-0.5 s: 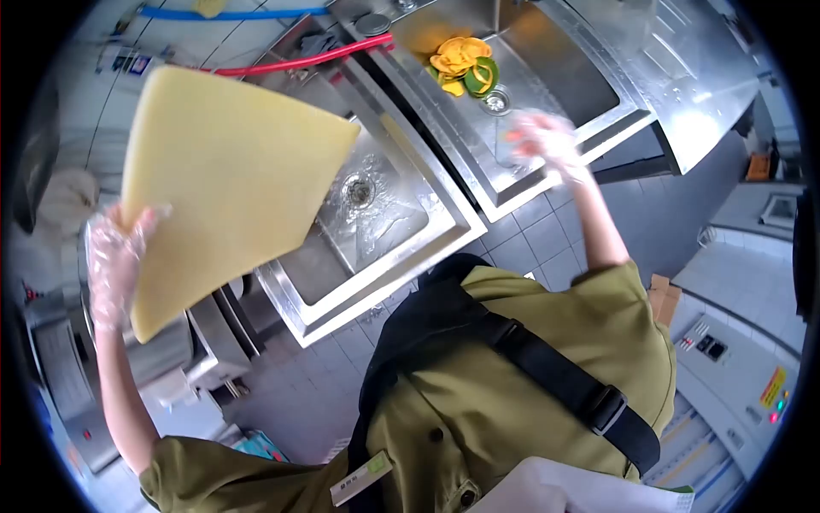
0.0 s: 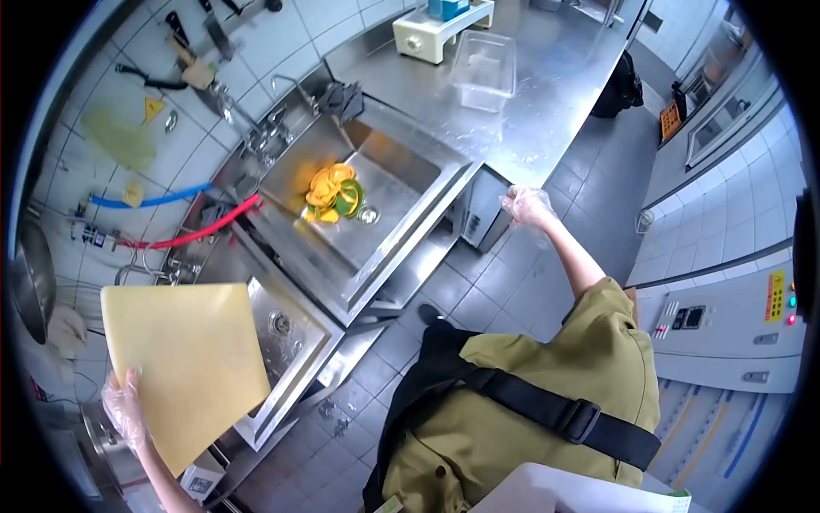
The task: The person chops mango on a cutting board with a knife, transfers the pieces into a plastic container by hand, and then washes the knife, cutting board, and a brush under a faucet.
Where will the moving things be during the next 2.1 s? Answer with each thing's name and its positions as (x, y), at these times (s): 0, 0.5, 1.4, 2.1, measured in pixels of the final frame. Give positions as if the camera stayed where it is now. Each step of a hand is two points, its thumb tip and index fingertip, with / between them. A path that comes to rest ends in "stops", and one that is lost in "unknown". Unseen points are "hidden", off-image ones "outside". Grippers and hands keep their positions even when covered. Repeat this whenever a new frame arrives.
pale yellow cutting board: (183, 359) (261, 124) outside (370, 23)
clear rectangular plastic container: (484, 71) (492, 54) (503, 48) (410, 60)
left hand: (128, 371)/(129, 374) (184, 31)/(161, 56) outside (390, 126)/(390, 131)
right hand: (503, 199)/(511, 202) (506, 78)/(514, 81) (531, 90)/(526, 85) (467, 68)/(462, 69)

